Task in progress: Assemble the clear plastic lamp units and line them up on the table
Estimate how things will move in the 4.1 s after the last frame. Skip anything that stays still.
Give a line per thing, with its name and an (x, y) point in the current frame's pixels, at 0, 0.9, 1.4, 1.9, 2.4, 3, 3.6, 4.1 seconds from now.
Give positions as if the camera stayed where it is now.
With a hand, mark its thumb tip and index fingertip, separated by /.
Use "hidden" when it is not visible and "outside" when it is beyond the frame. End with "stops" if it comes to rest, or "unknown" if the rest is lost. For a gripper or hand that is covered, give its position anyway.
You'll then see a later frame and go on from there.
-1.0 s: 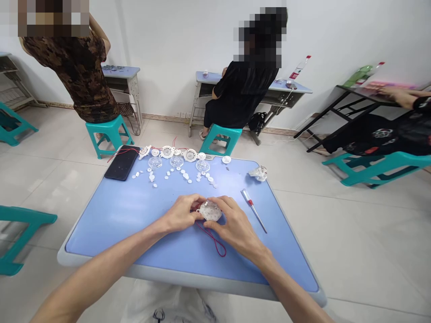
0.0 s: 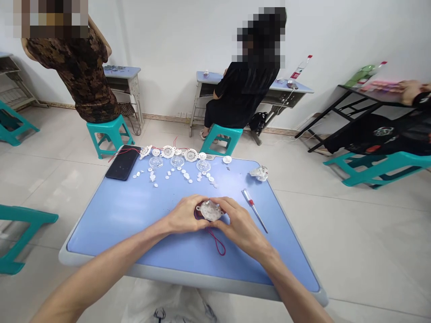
right hand: (215, 219)/(207, 202) (214, 214)/(208, 213) (213, 211)/(206, 211) (212, 209)/(206, 210) (213, 210)/(204, 208) (216, 212)/(207, 202) (219, 211)/(211, 204) (207, 214)/(207, 197)

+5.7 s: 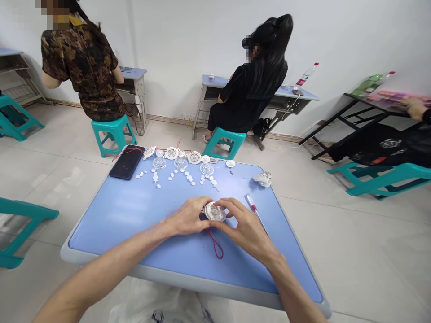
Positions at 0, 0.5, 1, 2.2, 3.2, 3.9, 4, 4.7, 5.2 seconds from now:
clear round plastic cover: (215, 212) (215, 211) (214, 211) (217, 210) (237, 171) (232, 171) stops
right hand: (213, 219)/(213, 207) (217, 219)/(214, 205) (218, 217)/(214, 204) (222, 215)/(218, 202) (233, 175)/(237, 167) stops

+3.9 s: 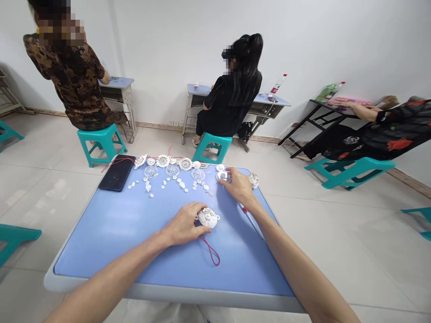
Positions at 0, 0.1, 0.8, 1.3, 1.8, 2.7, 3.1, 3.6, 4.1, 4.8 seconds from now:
right hand: (221, 180)/(225, 170) (220, 180)/(225, 170) (220, 180)/(226, 169) (221, 180)/(226, 169) (225, 183)/(224, 179) (212, 225)/(204, 219) (212, 225)/(204, 219) (212, 224)/(204, 220) (217, 222)/(209, 213) (215, 227)/(212, 207)

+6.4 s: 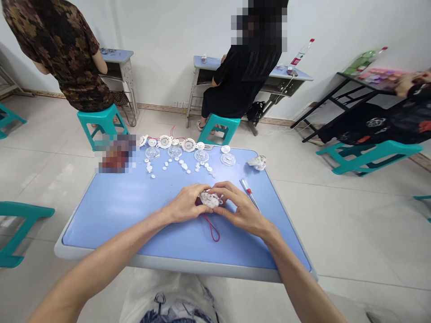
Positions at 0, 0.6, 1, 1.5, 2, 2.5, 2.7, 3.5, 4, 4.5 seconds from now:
right hand: (215, 206)/(207, 194) (215, 198)/(213, 197) (214, 198)/(212, 198) (211, 198)/(212, 199) (211, 198)/(210, 198) (212, 198)/(210, 197) (212, 198)/(210, 197) (212, 196)/(210, 197) stops

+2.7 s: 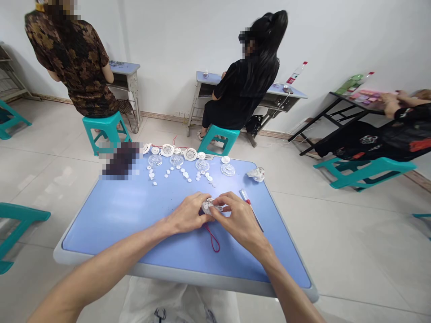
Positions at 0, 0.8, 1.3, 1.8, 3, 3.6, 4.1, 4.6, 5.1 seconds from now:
small white plastic gear: hidden hidden hidden (213, 204) (233, 185) (229, 177) stops
right hand: (213, 207)/(211, 206) (213, 205)/(211, 206) (214, 205)/(213, 205) (214, 203)/(213, 204) (234, 184)/(233, 186) (232, 178)/(231, 178) (232, 177)/(231, 177) (234, 177)/(233, 176) (229, 191)/(225, 193)

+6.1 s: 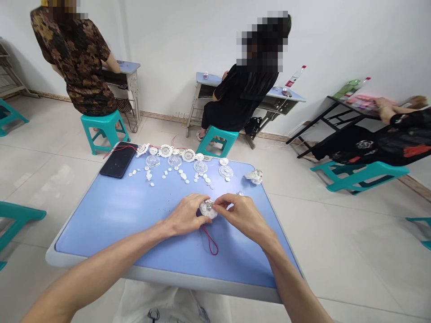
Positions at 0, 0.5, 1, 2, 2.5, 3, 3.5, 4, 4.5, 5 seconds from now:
small white plastic gear: hidden hidden hidden hidden hidden hidden (213, 203) (213, 202) (219, 193) (230, 179)
right hand: (216, 206)/(213, 208) (216, 205)/(213, 208) (214, 204)/(213, 208) (215, 204)/(213, 209) (216, 204)/(214, 208) (216, 203)/(213, 208) (216, 203)/(215, 209) (217, 202)/(214, 208) (224, 194)/(220, 197) (235, 177)/(229, 178)

